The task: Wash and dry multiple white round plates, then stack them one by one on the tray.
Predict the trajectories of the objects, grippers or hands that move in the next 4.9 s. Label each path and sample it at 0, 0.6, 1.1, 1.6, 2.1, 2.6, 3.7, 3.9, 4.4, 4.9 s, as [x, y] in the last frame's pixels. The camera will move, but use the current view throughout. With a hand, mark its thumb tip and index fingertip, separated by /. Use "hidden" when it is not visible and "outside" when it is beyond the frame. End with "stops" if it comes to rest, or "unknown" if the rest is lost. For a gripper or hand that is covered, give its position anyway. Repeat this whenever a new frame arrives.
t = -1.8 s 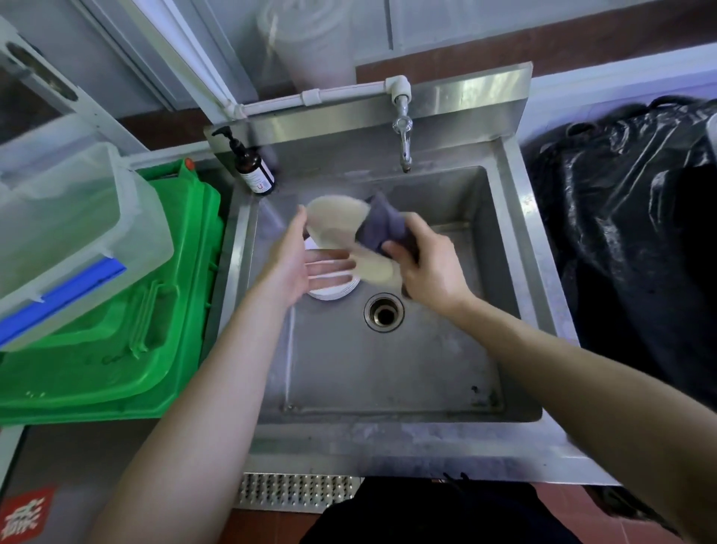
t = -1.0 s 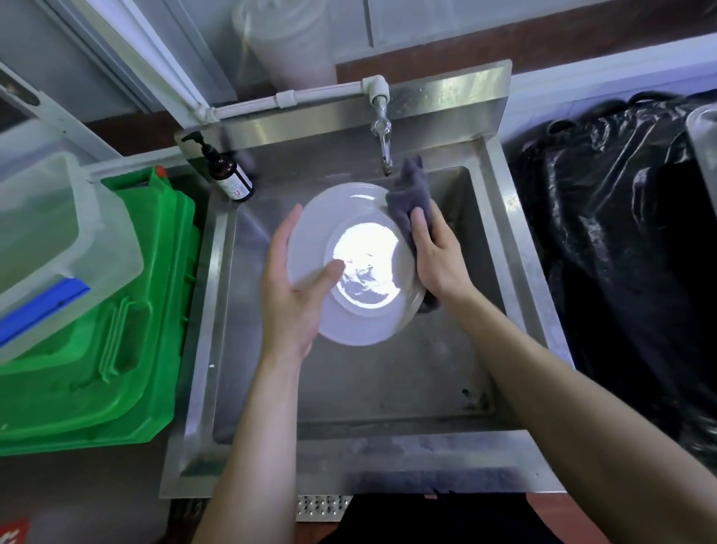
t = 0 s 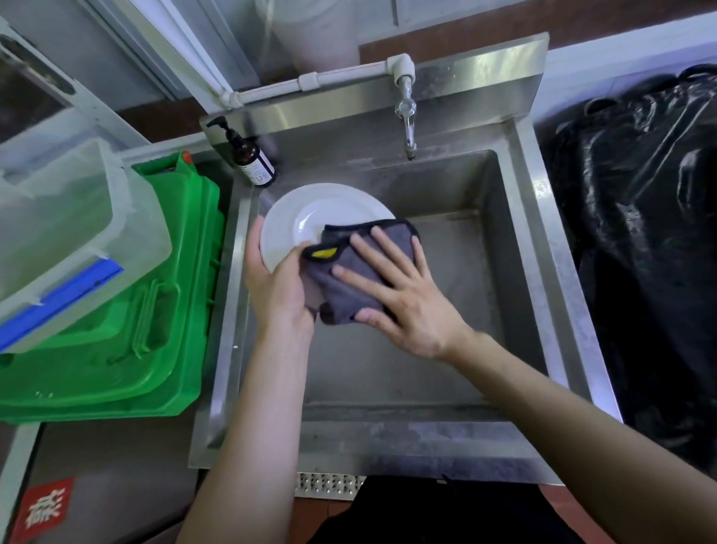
white round plate: [330, 249] [359, 231] [360, 240] [333, 252] [351, 247] [335, 284] [320, 264] [327, 289] [404, 356] [449, 394]
gray and yellow cloth: [356, 269] [413, 249] [392, 199] [358, 289] [422, 261] [434, 292] [335, 304] [364, 329] [586, 437] [520, 415]
left hand: [312, 248]/[266, 219] [316, 164]/[319, 157] [309, 227]/[309, 194] [272, 239]/[284, 225] [275, 235]/[282, 242] [255, 265]/[289, 261] [263, 265]/[292, 276] [267, 274]/[288, 266] [323, 358]/[345, 341] [359, 384]/[389, 361]
right hand: [357, 309]/[343, 266] [410, 187]/[400, 219] [382, 165]/[375, 146] [355, 329]/[323, 300] [405, 232]/[410, 224] [429, 246]/[413, 260] [321, 337]/[283, 310] [373, 351]/[339, 331] [617, 433]/[594, 430] [553, 413]/[540, 390]

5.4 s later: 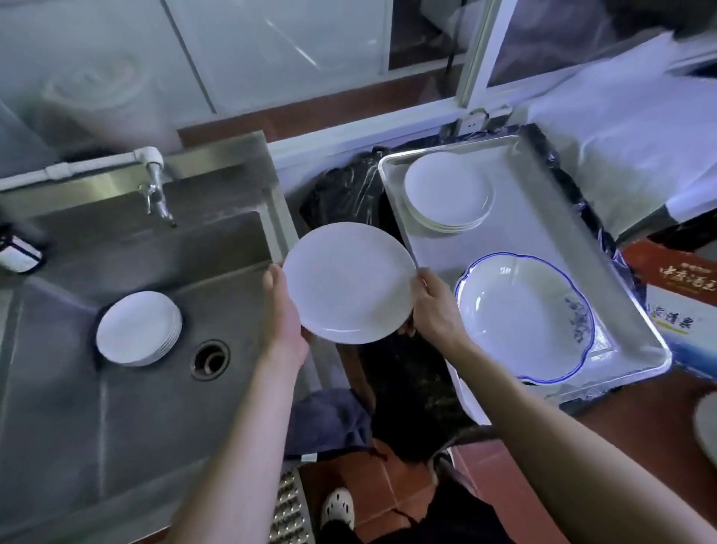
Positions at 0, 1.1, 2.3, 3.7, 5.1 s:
white round plate: [350, 282] [444, 190] hidden hidden [444, 188]
white round plate: [137, 326] [137, 326] [137, 326] [98, 313] [92, 385]
left hand: [278, 263]/[296, 263] [395, 194]/[406, 200] [78, 411]/[84, 398] [58, 352]/[46, 350] [52, 408]/[42, 366]
right hand: [419, 282]/[408, 293] [489, 182]/[484, 190] [170, 355]/[181, 353] [147, 293]/[152, 291] [267, 434]/[267, 414]

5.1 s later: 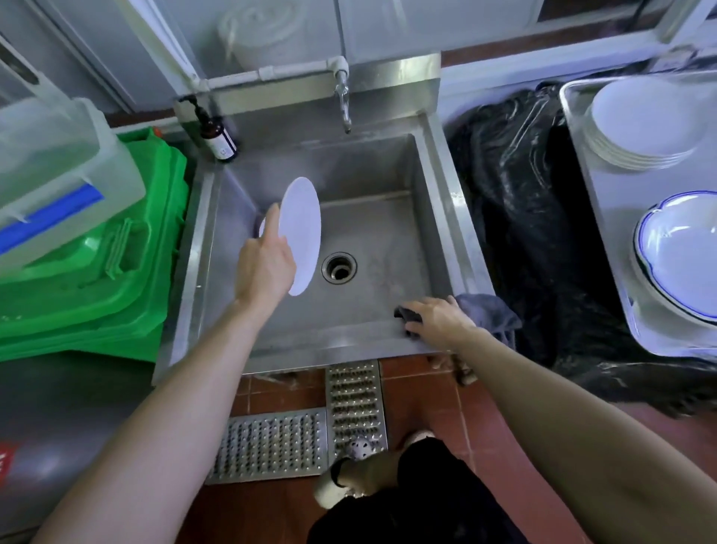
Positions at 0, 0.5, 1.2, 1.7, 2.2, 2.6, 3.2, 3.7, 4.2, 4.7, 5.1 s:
white round plate: [299, 234] [301, 248] [309, 248] [301, 264] [310, 272] [321, 272] [291, 251] [286, 231] [289, 235] [260, 190] [268, 210]
gray and yellow cloth: [470, 317] [470, 317] [470, 317] [470, 317] [447, 311] [409, 290] [313, 222] [283, 206] [263, 187] [313, 206] [306, 166]
left hand: [278, 240]/[275, 207] [284, 259]/[280, 223] [293, 257]/[290, 221] [277, 271]/[268, 253] [276, 272]/[266, 257] [284, 278]/[271, 269] [234, 250]/[242, 240] [218, 207]/[226, 197] [217, 195]/[233, 193] [189, 169]/[205, 182] [225, 141]/[239, 164]
right hand: [408, 322]/[406, 309] [409, 319]/[404, 303] [410, 317]/[405, 303] [404, 326]/[420, 291] [428, 285]/[433, 294] [406, 249]/[419, 255] [287, 257]/[287, 246] [258, 224]/[261, 183] [232, 184]/[276, 172] [297, 185]/[305, 183] [281, 146]/[294, 154]

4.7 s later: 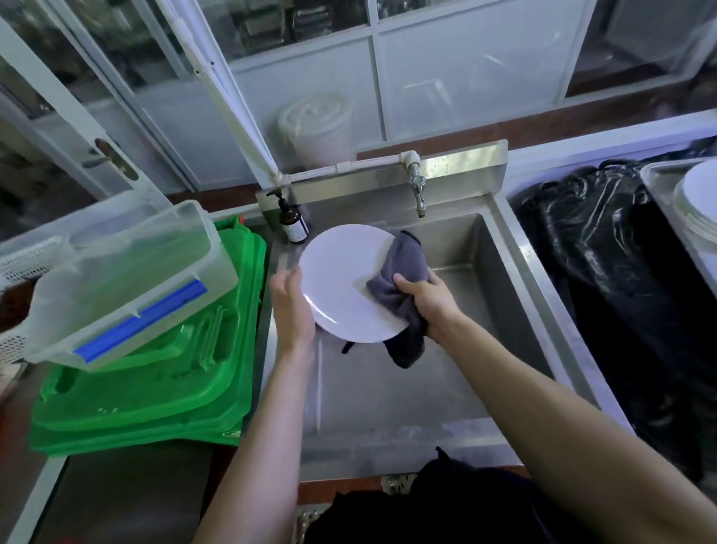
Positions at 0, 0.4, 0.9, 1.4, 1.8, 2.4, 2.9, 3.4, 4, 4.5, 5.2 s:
white round plate: [356, 283] [366, 303] [359, 292] [356, 262] [335, 287] [334, 291] [310, 282] [347, 272] [375, 266] [354, 316] [379, 356]
gray and yellow cloth: [401, 294] [401, 258] [404, 280] [384, 297] [438, 251] [355, 265] [402, 278] [402, 264] [433, 275] [422, 303] [396, 297]
left hand: [298, 268]/[306, 277] [332, 242]/[339, 259] [317, 227]/[334, 258] [301, 257]/[325, 264] [278, 266]/[295, 266] [272, 269]/[293, 275] [257, 265]/[267, 266] [316, 283]/[353, 253] [329, 279]/[295, 248] [333, 315]/[291, 295] [359, 354]/[316, 328]
right hand: [393, 277]/[398, 274] [385, 245]/[394, 250] [386, 266]/[396, 270] [373, 283]/[389, 282] [436, 251]/[445, 248] [349, 281]/[326, 258] [417, 259]/[410, 262] [427, 231]/[405, 248] [426, 267]/[432, 255] [413, 289]/[414, 271] [397, 281]/[387, 270]

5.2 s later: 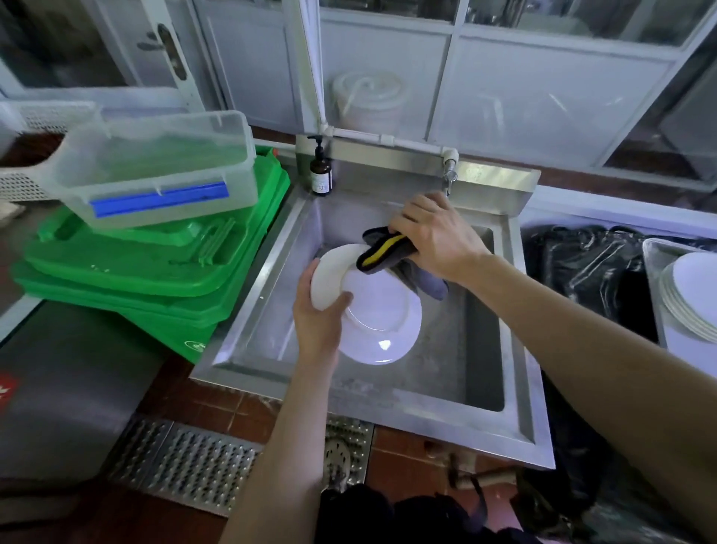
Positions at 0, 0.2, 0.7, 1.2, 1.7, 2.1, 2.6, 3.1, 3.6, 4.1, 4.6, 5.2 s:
white round plate: [366, 304] [366, 308] [381, 317] [393, 346] [386, 347] [394, 336] [395, 333] [347, 305] [374, 296] [395, 286] [383, 269] [358, 242]
gray and yellow cloth: [401, 258] [410, 262] [382, 294] [408, 328] [461, 243] [401, 294] [400, 268] [375, 319] [425, 299] [436, 306] [406, 298] [399, 270]
left hand: [350, 295]/[321, 260] [351, 301]/[322, 266] [362, 308]/[333, 275] [373, 335]/[354, 288] [373, 333]/[345, 292] [371, 326]/[346, 282] [384, 319]/[359, 271] [334, 300]/[295, 271] [378, 264]/[376, 224] [353, 269]/[356, 247] [337, 243]/[353, 239] [306, 209]/[313, 221]
right hand: [407, 245]/[401, 232] [418, 243]/[407, 223] [400, 330]/[391, 297] [393, 281]/[385, 254] [469, 196]/[474, 177] [401, 293]/[406, 282] [399, 267]/[399, 258] [369, 344]/[367, 310] [414, 235]/[411, 269] [451, 255]/[438, 264] [379, 334]/[369, 286] [399, 247]/[405, 241]

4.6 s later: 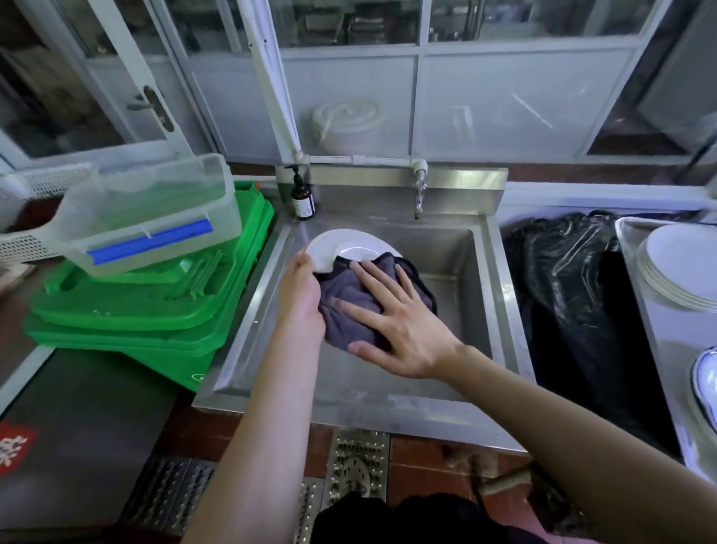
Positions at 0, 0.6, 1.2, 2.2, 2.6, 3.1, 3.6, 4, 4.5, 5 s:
white round plate: [354, 278] [332, 257] [335, 261] [402, 310] [456, 338] [633, 324] [705, 259] [690, 261] [708, 258] [708, 258]
gray and yellow cloth: [370, 301] [373, 287] [350, 243] [502, 372] [498, 403] [517, 414] stops
left hand: [309, 259]/[323, 254] [280, 232]/[291, 243] [287, 224]/[293, 230] [354, 284]/[368, 288] [404, 309]/[417, 312] [573, 291]/[567, 307] [637, 251]/[650, 249] [625, 257]/[635, 253] [647, 247]/[640, 243] [451, 313]/[444, 309]
right hand: [352, 338]/[338, 295] [372, 256]/[377, 251] [319, 254]/[318, 240] [499, 394]/[505, 372] [530, 387]/[528, 377] outside/[710, 347] outside outside outside [518, 298]/[508, 286]

